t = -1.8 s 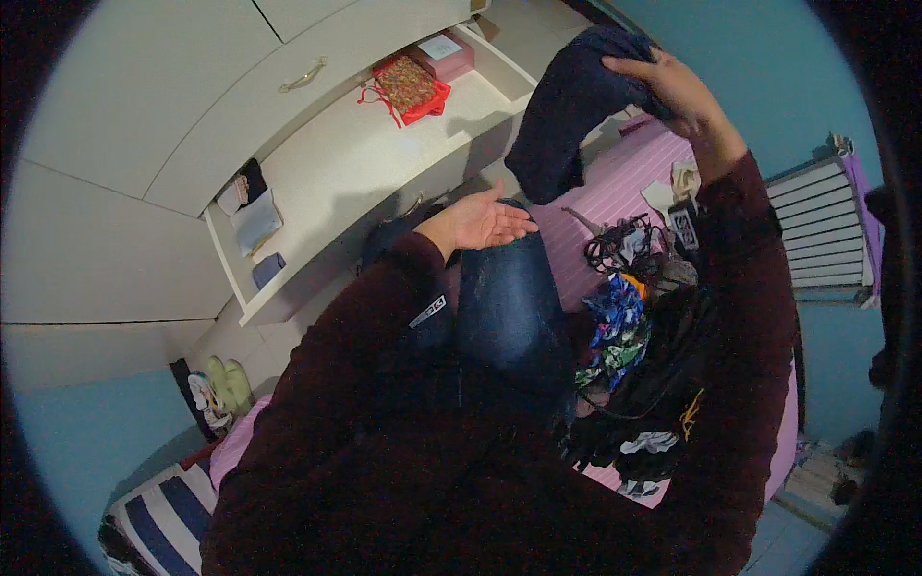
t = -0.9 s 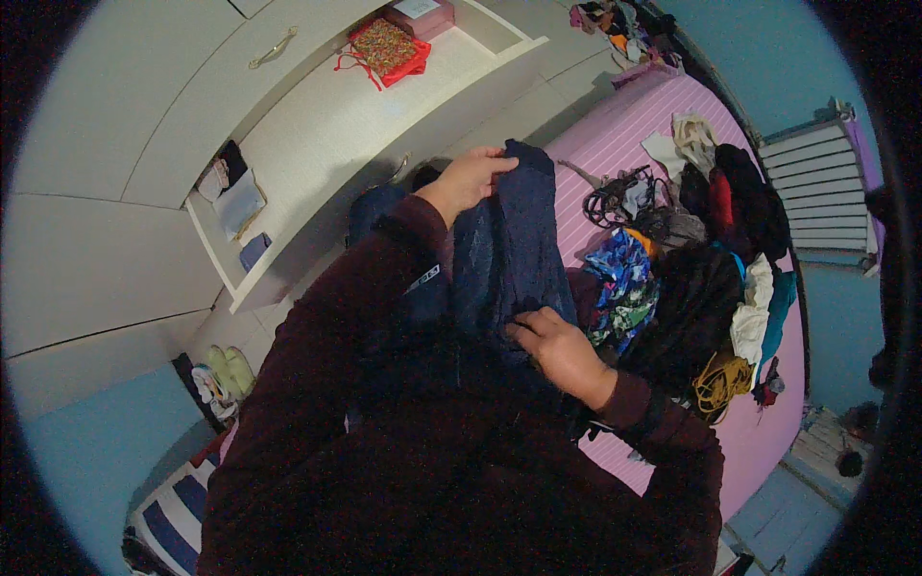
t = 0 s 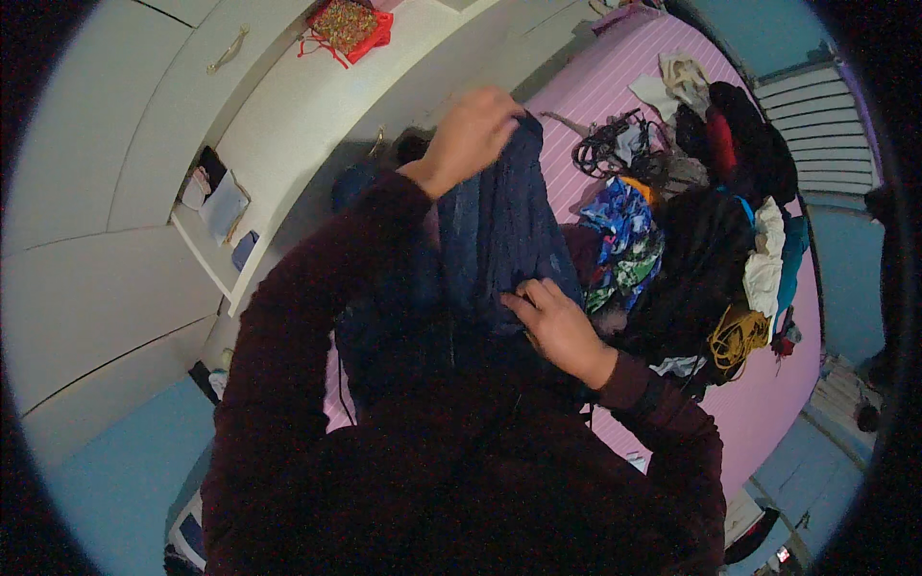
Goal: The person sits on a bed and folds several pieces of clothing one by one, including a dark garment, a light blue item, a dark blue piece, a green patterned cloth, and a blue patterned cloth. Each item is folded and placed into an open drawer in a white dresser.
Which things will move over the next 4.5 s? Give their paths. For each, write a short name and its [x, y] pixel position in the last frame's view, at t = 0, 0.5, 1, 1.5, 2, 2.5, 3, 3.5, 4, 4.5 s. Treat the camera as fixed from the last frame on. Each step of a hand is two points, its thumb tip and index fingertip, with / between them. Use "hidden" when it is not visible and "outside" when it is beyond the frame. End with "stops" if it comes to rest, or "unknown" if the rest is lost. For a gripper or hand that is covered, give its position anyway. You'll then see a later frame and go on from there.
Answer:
dark navy garment: [519, 216] [513, 192] [514, 194] [512, 182] [518, 193] [515, 177] [523, 160] [518, 127] [461, 112] [429, 129]
left hand: [511, 139]/[514, 119] [475, 287]/[491, 255] [480, 290]/[500, 255] [490, 216]/[473, 221] [498, 247]/[487, 215] [508, 185]/[490, 169] [512, 156]/[496, 138] [487, 125]/[499, 139] [446, 114]/[430, 94] [438, 168]/[403, 111]
right hand: [531, 326]/[508, 298] [509, 273]/[515, 240] [516, 288]/[515, 259] [518, 254]/[522, 219] [524, 241]/[520, 227] [529, 224]/[533, 195] [540, 152]/[542, 167] [517, 158]/[534, 125] [489, 154]/[500, 117] [427, 155]/[441, 145]

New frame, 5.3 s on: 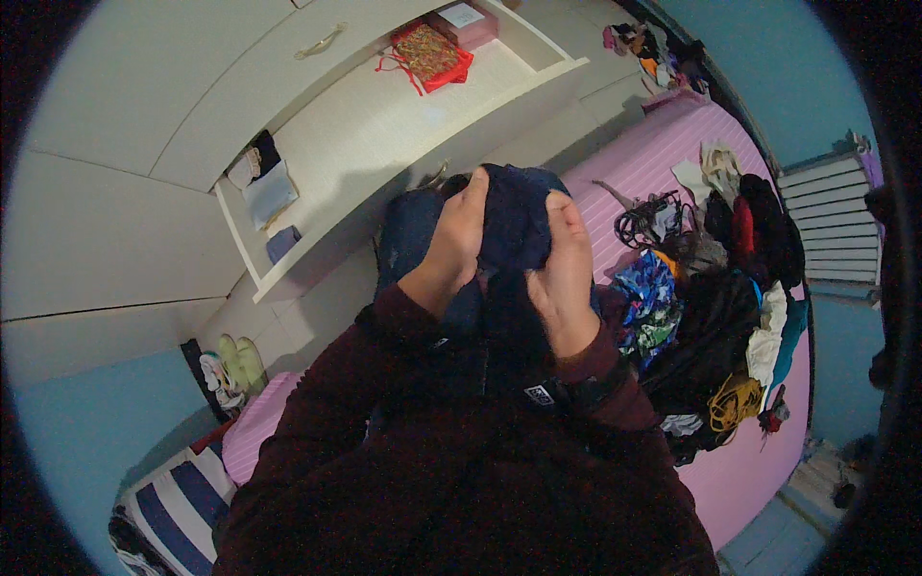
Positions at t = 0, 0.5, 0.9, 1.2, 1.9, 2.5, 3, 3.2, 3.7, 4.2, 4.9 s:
dark navy garment: [514, 216] [503, 208] [522, 196] [511, 173] [511, 201] [499, 194] [434, 198] [424, 213] [330, 240] [321, 228] [312, 246]
left hand: [482, 176]/[507, 181] [487, 203]/[516, 178] [491, 221]/[525, 173] [502, 196]/[503, 153] [510, 196]/[492, 149] [470, 172]/[472, 152] [396, 172]/[408, 161] [384, 205]/[383, 193] [319, 232]/[321, 220] [319, 230]/[309, 228] [308, 240]/[312, 229]
right hand: [552, 195]/[538, 190] [543, 195]/[524, 189] [535, 200]/[514, 184] [539, 195]/[512, 188] [500, 223]/[514, 179] [507, 214]/[526, 174] [431, 248]/[466, 178] [407, 234]/[437, 199] [342, 254]/[347, 223] [380, 235]/[382, 206] [434, 237]/[440, 206]

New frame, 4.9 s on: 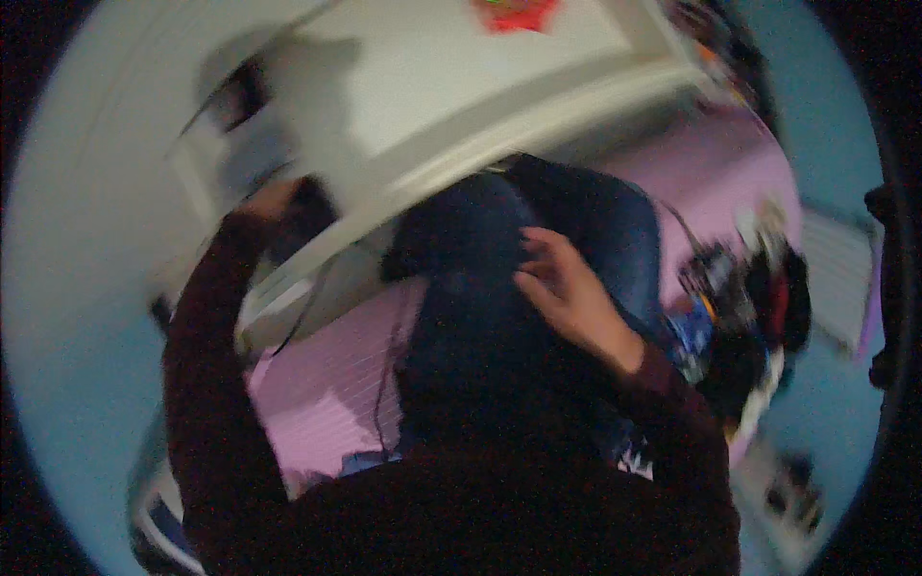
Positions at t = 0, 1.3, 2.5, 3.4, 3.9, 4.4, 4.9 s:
green patterned cloth: [696, 392] [696, 392] [715, 435] [830, 420] [806, 429] [728, 371] [787, 441]
left hand: [301, 203]/[305, 187] [310, 111]/[310, 83] outside/[730, 570] [865, 395]/[862, 372] [861, 388]/[851, 347] [808, 338]/[793, 292] [705, 458]/[754, 452]
right hand: [522, 281]/[530, 234] [716, 399]/[728, 397] [695, 426]/[692, 433] unknown

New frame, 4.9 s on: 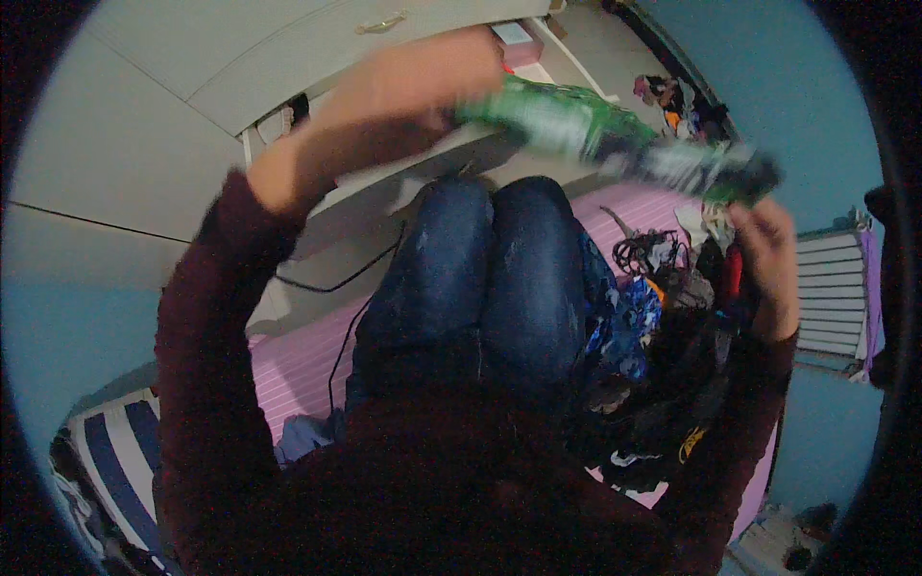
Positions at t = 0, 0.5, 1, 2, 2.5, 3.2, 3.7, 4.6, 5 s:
green patterned cloth: [612, 137] [514, 270] [516, 205] [508, 247] [511, 170] [508, 235] [506, 235] [471, 228] [480, 231]
left hand: [464, 110]/[491, 86] [418, 348]/[437, 342] [469, 191]/[460, 181] [460, 231]/[436, 216] [445, 139]/[440, 129] [449, 231]/[444, 209] [447, 212]/[439, 184] [437, 216]/[425, 211] [487, 291]/[489, 238]
right hand: [730, 208]/[728, 210] [602, 367]/[602, 363] [584, 198]/[576, 206] [563, 236]/[570, 246] [590, 177]/[588, 171] [571, 241]/[573, 245] [568, 238]/[579, 247] [510, 216]/[526, 197] [532, 220]/[536, 214]

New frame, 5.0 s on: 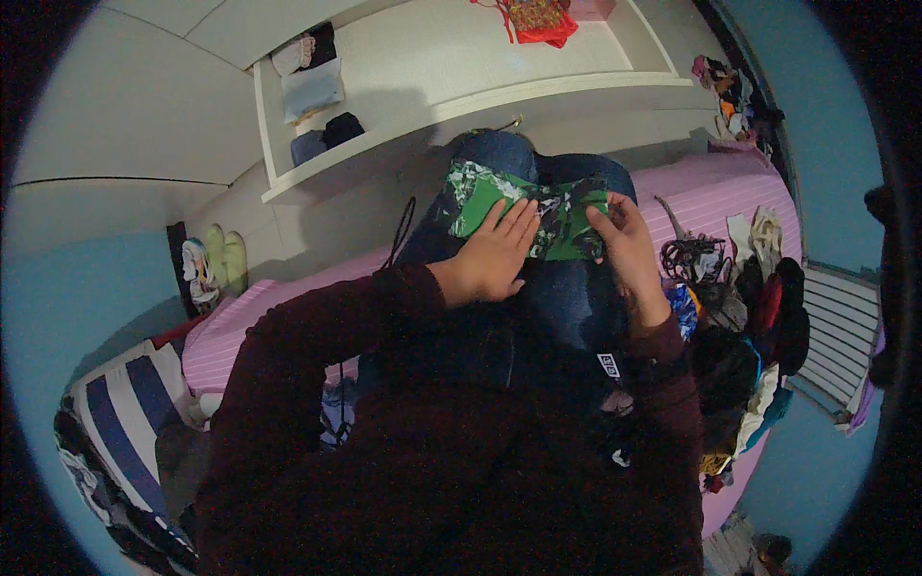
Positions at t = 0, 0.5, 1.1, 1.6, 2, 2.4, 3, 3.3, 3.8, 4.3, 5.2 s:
green patterned cloth: [530, 213] [530, 197] [412, 64] [367, 57] [371, 69] [359, 57] [373, 53] stops
blue patterned cloth: [655, 284] [655, 284] [655, 284] [655, 284] [655, 284] [655, 284] [652, 273] [684, 295] [750, 273] [662, 206] [592, 255]
left hand: [524, 276]/[535, 217] [515, 243]/[510, 180] [394, 35]/[412, 36] [350, 55]/[344, 43] [389, 67]/[373, 46] [387, 99]/[378, 67] [432, 77]/[444, 28] [523, 131]/[550, 70] [733, 227]/[744, 236] [654, 113]/[649, 132] [501, 276]/[487, 266]
right hand: [591, 210]/[594, 201] [593, 171]/[582, 168] [448, 121]/[433, 113] [405, 109]/[390, 95] [447, 100]/[435, 86] [627, 115]/[629, 95] [644, 331]/[668, 324] [702, 322]/[703, 326] [785, 269]/[780, 229] [741, 217]/[723, 199] [627, 335]/[629, 326]

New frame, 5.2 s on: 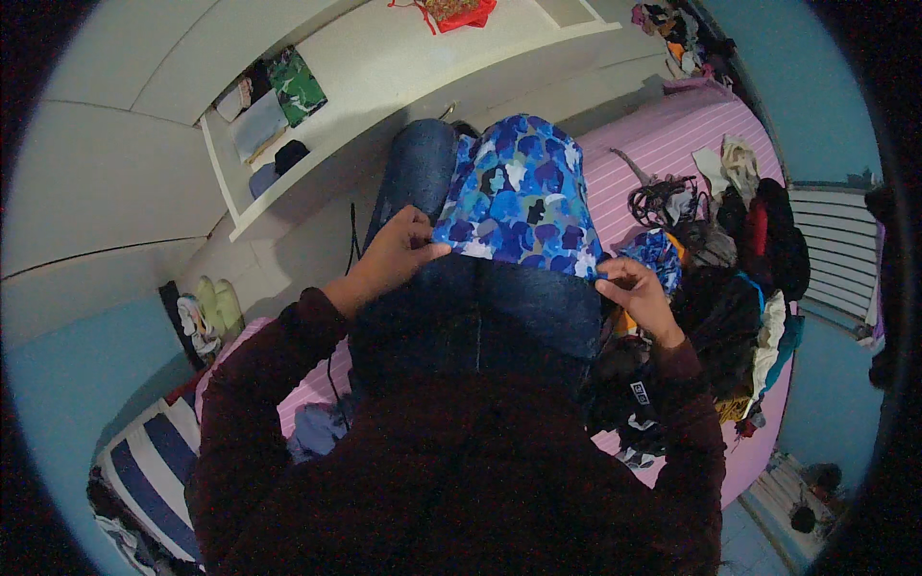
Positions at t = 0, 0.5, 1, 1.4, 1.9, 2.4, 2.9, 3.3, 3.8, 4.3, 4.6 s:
blue patterned cloth: [520, 202] [522, 207] [523, 201] [518, 192] [517, 187] [507, 165] [496, 10] [499, 156] [499, 141] [495, 131] [490, 126]
left hand: [446, 252]/[432, 246] [443, 261]/[432, 269] [492, 166]/[487, 182] [472, 154]/[479, 157] [481, 159]/[488, 172] [467, 127]/[475, 140] [428, 24]/[419, 5] [424, 186]/[430, 161] [477, 138]/[480, 109] [462, 121]/[465, 108] [456, 143]/[475, 110]
right hand: [602, 283]/[602, 273] [611, 279]/[617, 270] [580, 176]/[572, 198] [588, 186]/[580, 197] [598, 192]/[591, 198] [616, 170]/[626, 187] [647, 99]/[656, 87] [575, 223]/[573, 212] [566, 158]/[571, 152] [561, 143]/[570, 129] [571, 164]/[574, 137]

